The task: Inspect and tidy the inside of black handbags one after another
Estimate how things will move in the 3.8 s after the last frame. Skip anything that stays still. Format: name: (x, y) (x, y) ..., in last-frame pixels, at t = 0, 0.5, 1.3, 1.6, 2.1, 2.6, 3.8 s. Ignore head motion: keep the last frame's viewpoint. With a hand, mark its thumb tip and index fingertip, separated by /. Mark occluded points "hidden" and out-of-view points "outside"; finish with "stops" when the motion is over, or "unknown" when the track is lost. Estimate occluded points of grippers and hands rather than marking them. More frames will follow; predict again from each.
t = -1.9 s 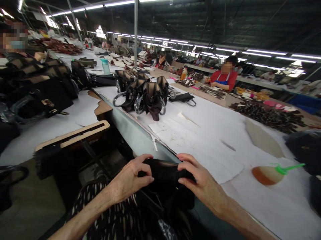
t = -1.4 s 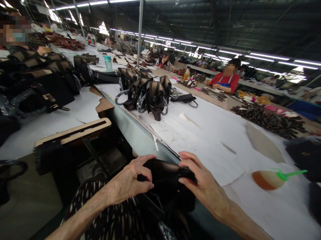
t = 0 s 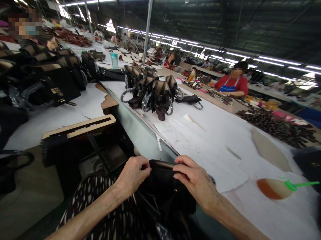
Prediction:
right hand: (179, 173)/(173, 175) (181, 176)/(178, 165) (181, 166)/(180, 173) (181, 166)/(182, 175) (179, 166)/(179, 169) (166, 167)/(169, 169) (170, 167)/(170, 170)

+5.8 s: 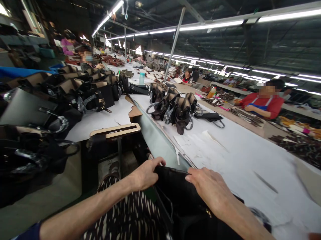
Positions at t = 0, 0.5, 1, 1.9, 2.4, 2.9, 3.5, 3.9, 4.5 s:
black handbag with wrapped handles: (190, 207) (192, 213) (192, 213) (191, 211) (190, 210) (190, 212) (188, 212) (182, 204) (173, 191)
left hand: (154, 176)/(167, 168) (170, 182)/(168, 182) (171, 179)/(175, 177) (171, 172)/(169, 175) (172, 172)/(175, 171) (173, 173)/(177, 176) (171, 173)/(177, 171) (167, 165)/(166, 162) (162, 180)/(155, 161)
right hand: (189, 175)/(191, 183) (188, 178)/(191, 184) (189, 178)/(191, 184) (189, 176)/(192, 185) (190, 176)/(193, 186) (183, 175)/(186, 183) (175, 178)/(175, 170) (177, 170)/(179, 177) (182, 156)/(184, 162)

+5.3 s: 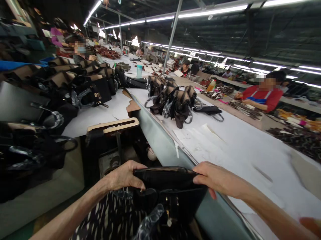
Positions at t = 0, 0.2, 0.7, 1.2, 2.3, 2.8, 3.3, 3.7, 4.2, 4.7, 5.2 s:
black handbag with wrapped handles: (170, 201) (173, 206) (178, 212) (177, 212) (181, 210) (182, 209) (184, 208) (183, 210) (180, 211) (177, 212) (175, 208)
left hand: (146, 191)/(151, 183) (150, 195)/(154, 185) (152, 175)/(154, 185) (152, 173)/(163, 175) (167, 180)/(170, 184) (170, 181)/(184, 185) (185, 188)/(187, 191) (191, 187)/(186, 192) (187, 185)/(189, 192) (186, 185)/(193, 192) (172, 169)/(176, 173)
right hand: (198, 180)/(207, 185) (204, 187)/(211, 194) (207, 195)/(217, 204) (200, 198)/(215, 210) (203, 195)/(214, 205) (206, 196)/(216, 205) (206, 196)/(219, 204) (204, 196)/(219, 205) (198, 192)/(209, 200) (192, 188)/(203, 200) (189, 184)/(203, 193)

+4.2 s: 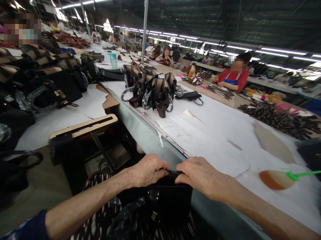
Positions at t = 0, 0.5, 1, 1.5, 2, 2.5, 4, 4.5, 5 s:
black handbag with wrapped handles: (160, 200) (158, 202) (154, 200) (153, 199) (153, 199) (154, 197) (156, 156) (161, 154) (153, 174)
left hand: (166, 173)/(169, 179) (165, 173)/(172, 178) (149, 162)/(155, 165) (143, 176)/(145, 180) (142, 176)/(145, 178) (132, 178)/(138, 174) (125, 164)/(128, 149) (130, 169)/(135, 159) (121, 174)/(129, 171)
right hand: (177, 177)/(188, 182) (172, 175)/(182, 183) (168, 172)/(180, 178) (166, 170)/(172, 174) (161, 168)/(171, 176) (164, 167)/(174, 169) (179, 138)/(177, 135) unknown

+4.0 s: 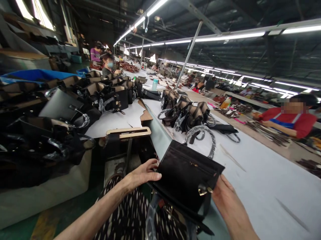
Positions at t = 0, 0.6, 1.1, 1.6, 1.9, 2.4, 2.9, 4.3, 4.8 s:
black handbag with wrapped handles: (187, 181) (191, 182) (183, 198) (187, 217) (184, 217) (191, 221) (190, 223) stops
left hand: (160, 176)/(160, 163) (159, 184)/(163, 176) (154, 185)/(160, 185) (161, 187)/(168, 190) (158, 193)/(169, 182) (163, 187)/(173, 178) (164, 187)/(173, 189) (177, 192)/(181, 185) (182, 187)/(181, 190)

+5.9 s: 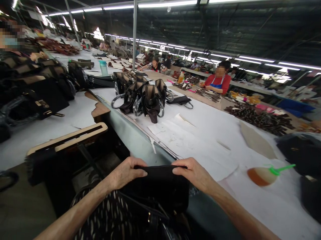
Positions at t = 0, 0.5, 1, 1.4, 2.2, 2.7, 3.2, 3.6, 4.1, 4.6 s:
black handbag with wrapped handles: (160, 199) (159, 198) (158, 198) (158, 197) (159, 206) (159, 201) (161, 200) (161, 202) (166, 197) (163, 189)
left hand: (146, 174)/(149, 175) (148, 175)/(151, 174) (147, 173)/(149, 173) (147, 173)/(148, 174) (150, 176)/(151, 180) (142, 174)/(146, 166) (141, 175)/(143, 176) (143, 172)/(142, 181) (140, 158)/(140, 164) (141, 163)/(151, 154)
right hand: (175, 171)/(177, 178) (169, 168)/(171, 177) (168, 168)/(167, 174) (167, 167)/(168, 173) (157, 175)/(160, 179) (153, 167)/(159, 175) (155, 163)/(161, 172) (150, 168)/(151, 170) (149, 162)/(154, 168) (155, 156)/(160, 159)

